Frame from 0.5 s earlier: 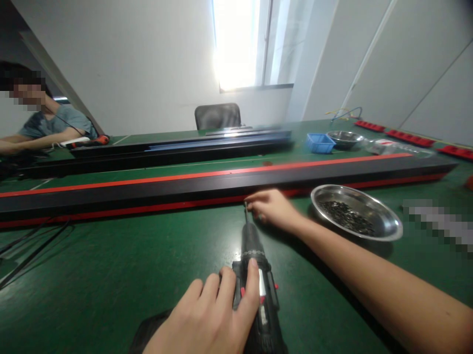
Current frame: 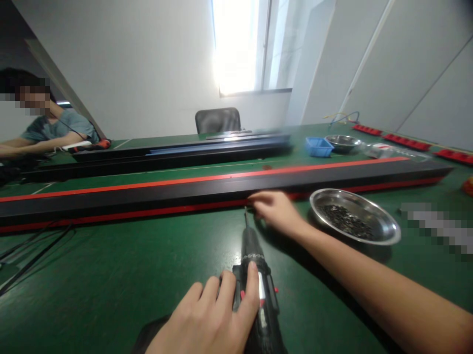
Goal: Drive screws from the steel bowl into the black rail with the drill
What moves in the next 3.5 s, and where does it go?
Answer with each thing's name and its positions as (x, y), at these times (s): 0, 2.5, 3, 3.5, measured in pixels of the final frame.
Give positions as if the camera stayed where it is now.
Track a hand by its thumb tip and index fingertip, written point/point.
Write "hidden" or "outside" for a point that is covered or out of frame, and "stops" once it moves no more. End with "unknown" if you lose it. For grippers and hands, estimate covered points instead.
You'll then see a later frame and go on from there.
right hand: (257, 204)/(247, 199) (246, 207)/(243, 210) (250, 197)/(244, 207) (261, 195)/(256, 200)

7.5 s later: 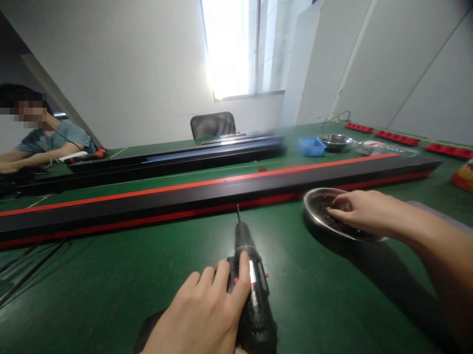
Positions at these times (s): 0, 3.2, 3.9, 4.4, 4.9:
black cordless drill: (250, 272) (254, 293) (253, 294) (248, 275) (248, 272)
left hand: (245, 319)/(247, 259) (232, 313)/(252, 278) (235, 313)/(251, 279) (229, 311)/(247, 261) (236, 317)/(245, 258)

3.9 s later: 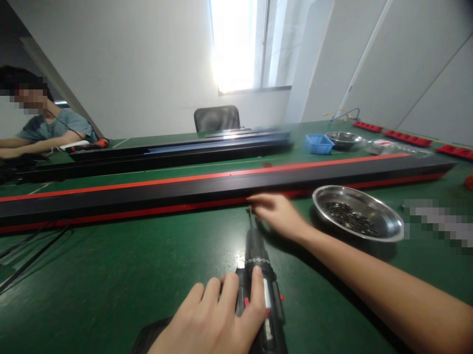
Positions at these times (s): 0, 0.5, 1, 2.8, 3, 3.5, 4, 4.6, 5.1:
black cordless drill: (259, 289) (253, 270) (253, 267) (258, 284) stops
left hand: (240, 307)/(257, 274) (234, 305)/(252, 256) (240, 311)/(250, 253) (235, 300)/(256, 268) (235, 302)/(256, 269) unknown
right hand: (258, 210)/(245, 201) (272, 202)/(264, 201) (339, 203)/(339, 209) (366, 185)/(366, 186) unknown

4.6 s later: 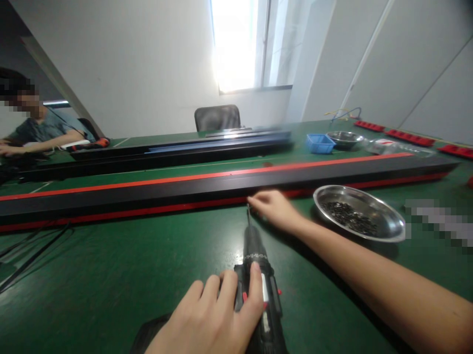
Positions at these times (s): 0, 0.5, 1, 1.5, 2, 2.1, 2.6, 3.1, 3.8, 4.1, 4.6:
black cordless drill: (258, 284) (258, 283) (259, 285) (258, 284) (253, 268) (253, 267) (253, 266) (257, 282) stops
left hand: (236, 305)/(256, 273) (237, 308)/(257, 273) (237, 304)/(256, 269) (238, 305)/(257, 271) (240, 308)/(253, 254) (240, 307)/(253, 251) (253, 316)/(250, 252) (233, 303)/(253, 267) (236, 305)/(255, 272) stops
right hand: (248, 199)/(249, 209) (248, 202)/(246, 207) (249, 200)/(248, 210) (250, 197)/(247, 206) (265, 196)/(262, 200) (292, 193)/(296, 203) unknown

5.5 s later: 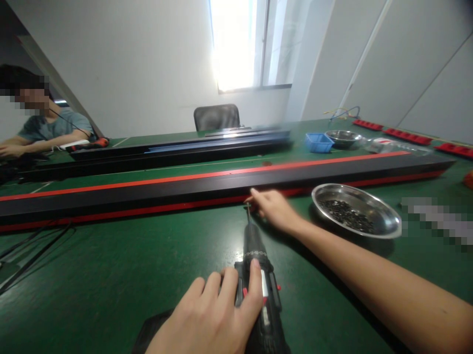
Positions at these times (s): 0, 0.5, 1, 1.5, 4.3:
right hand: (251, 189)/(246, 206) (252, 191)/(246, 203) (251, 193)/(245, 204) (249, 197)/(247, 209) (243, 201)/(242, 202)

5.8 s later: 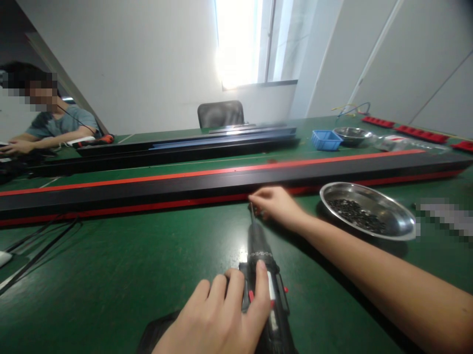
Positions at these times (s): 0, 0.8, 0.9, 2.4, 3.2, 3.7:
black cordless drill: (264, 283) (263, 281) (264, 283) (263, 281) (263, 281) (259, 267)
left hand: (242, 303)/(262, 266) (242, 306)/(262, 269) (242, 304)/(262, 266) (239, 304)/(260, 266) (240, 304)/(261, 268) (249, 302)/(258, 250)
right hand: (250, 198)/(249, 203) (250, 198)/(248, 203) (251, 198)/(249, 203) (251, 199)/(248, 203) (250, 197)/(250, 203) (263, 193)/(265, 201)

